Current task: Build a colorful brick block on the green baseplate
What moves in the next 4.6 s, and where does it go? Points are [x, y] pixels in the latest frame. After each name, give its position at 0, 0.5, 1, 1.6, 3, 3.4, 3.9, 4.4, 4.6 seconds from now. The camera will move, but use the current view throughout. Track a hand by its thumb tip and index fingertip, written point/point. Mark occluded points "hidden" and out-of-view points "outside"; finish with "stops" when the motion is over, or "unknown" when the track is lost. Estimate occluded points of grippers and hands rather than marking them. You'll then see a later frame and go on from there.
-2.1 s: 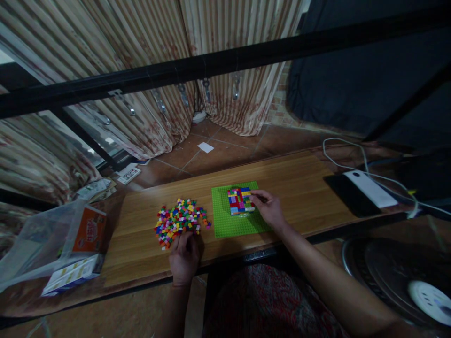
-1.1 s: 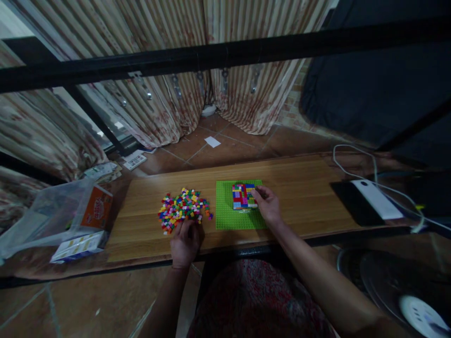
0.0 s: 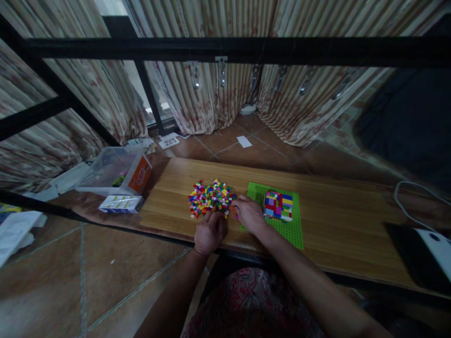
small toy brick: [232, 203] [244, 204] [302, 208] [295, 205] [294, 206] hidden hidden hidden hidden
right hand: [236, 208]/[230, 210] [250, 208]/[242, 207] [302, 209]/[303, 206] [294, 207]/[296, 202] [298, 205]/[297, 204] [272, 214]/[268, 211] [239, 214]/[235, 213] [223, 206]/[219, 205] [218, 207]/[215, 205]

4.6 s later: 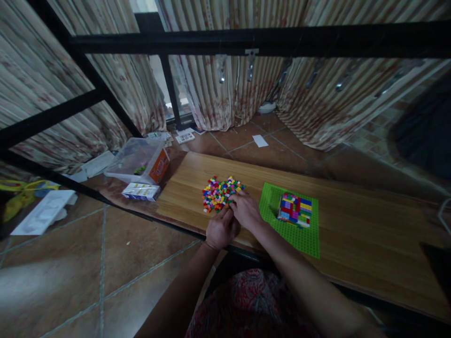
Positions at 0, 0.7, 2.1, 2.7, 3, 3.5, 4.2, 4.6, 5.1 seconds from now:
small green brick: hidden [231, 201] [307, 221] [311, 216] [306, 211] [303, 208] [304, 210] hidden hidden
right hand: [231, 203]/[228, 201] [231, 205]/[230, 202] [309, 224]/[304, 220] [315, 218]/[309, 217] [308, 214]/[303, 214] [302, 211]/[306, 210] [306, 210]/[310, 210] [324, 219]/[322, 220] [256, 219]/[251, 218]

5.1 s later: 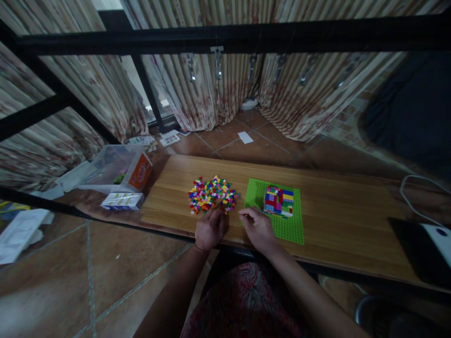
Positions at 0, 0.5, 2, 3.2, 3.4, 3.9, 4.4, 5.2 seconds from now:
small toy brick: hidden [229, 202] [238, 204] [292, 205] [292, 205] [292, 204] [290, 202] hidden
right hand: [243, 216]/[238, 215] [232, 205]/[226, 205] [240, 207]/[237, 205] [294, 205]/[290, 208] [294, 208]/[289, 208] [296, 206]/[290, 206] [292, 203]/[293, 202] [313, 198]/[309, 201]

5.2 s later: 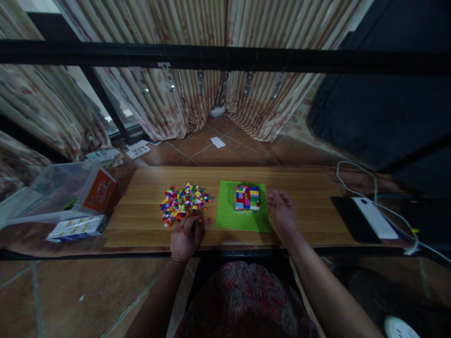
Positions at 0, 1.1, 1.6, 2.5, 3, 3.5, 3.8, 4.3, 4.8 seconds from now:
small toy brick: hidden [201, 213] [262, 202] [259, 198] [258, 195] [257, 196] [258, 197] hidden hidden
left hand: [197, 223]/[199, 219] [192, 227]/[197, 228] stops
right hand: [272, 192]/[271, 195] [203, 214]/[198, 215] [263, 204]/[259, 203] [259, 199]/[259, 199] [259, 196]/[259, 195] [258, 196]/[258, 197] [258, 196]/[258, 197] [259, 198]/[257, 196] [216, 205]/[210, 199]

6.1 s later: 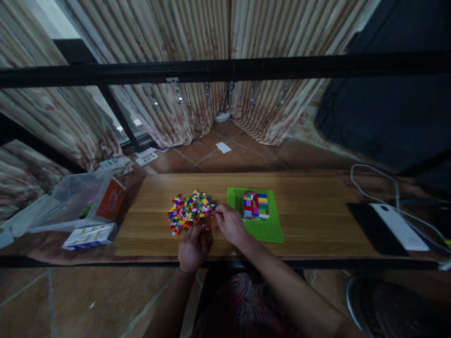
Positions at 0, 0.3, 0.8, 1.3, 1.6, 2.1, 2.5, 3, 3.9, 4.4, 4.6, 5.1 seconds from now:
small toy brick: [215, 211] [236, 218] [273, 213] [269, 209] [268, 209] [268, 209] hidden hidden hidden hidden hidden hidden
small white brick: hidden hidden hidden hidden hidden hidden hidden hidden hidden hidden [212, 209] [251, 222]
right hand: [218, 215]/[214, 214] [240, 221]/[235, 220] [275, 212]/[273, 215] [270, 210]/[269, 211] [268, 209]/[269, 210] [267, 208]/[269, 209] [281, 205]/[276, 211] [225, 213]/[219, 212] [214, 206]/[213, 210] [215, 210]/[213, 211] [214, 209]/[213, 213] [253, 225]/[250, 225]

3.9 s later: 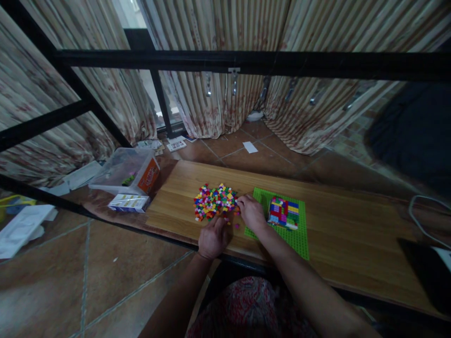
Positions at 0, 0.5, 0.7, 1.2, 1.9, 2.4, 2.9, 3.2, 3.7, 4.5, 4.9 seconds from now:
small white brick: hidden hidden [236, 204] [278, 227] [300, 222] [298, 223] [297, 221] [296, 221] hidden hidden hidden
right hand: [239, 202]/[236, 205] [239, 206]/[236, 207] [238, 205]/[236, 208] [281, 231]/[276, 229] [299, 223]/[299, 223] [299, 222]/[301, 223] [298, 221]/[300, 220] [297, 220]/[299, 221] [304, 220]/[302, 224] [248, 205]/[243, 203] [237, 194]/[232, 195]

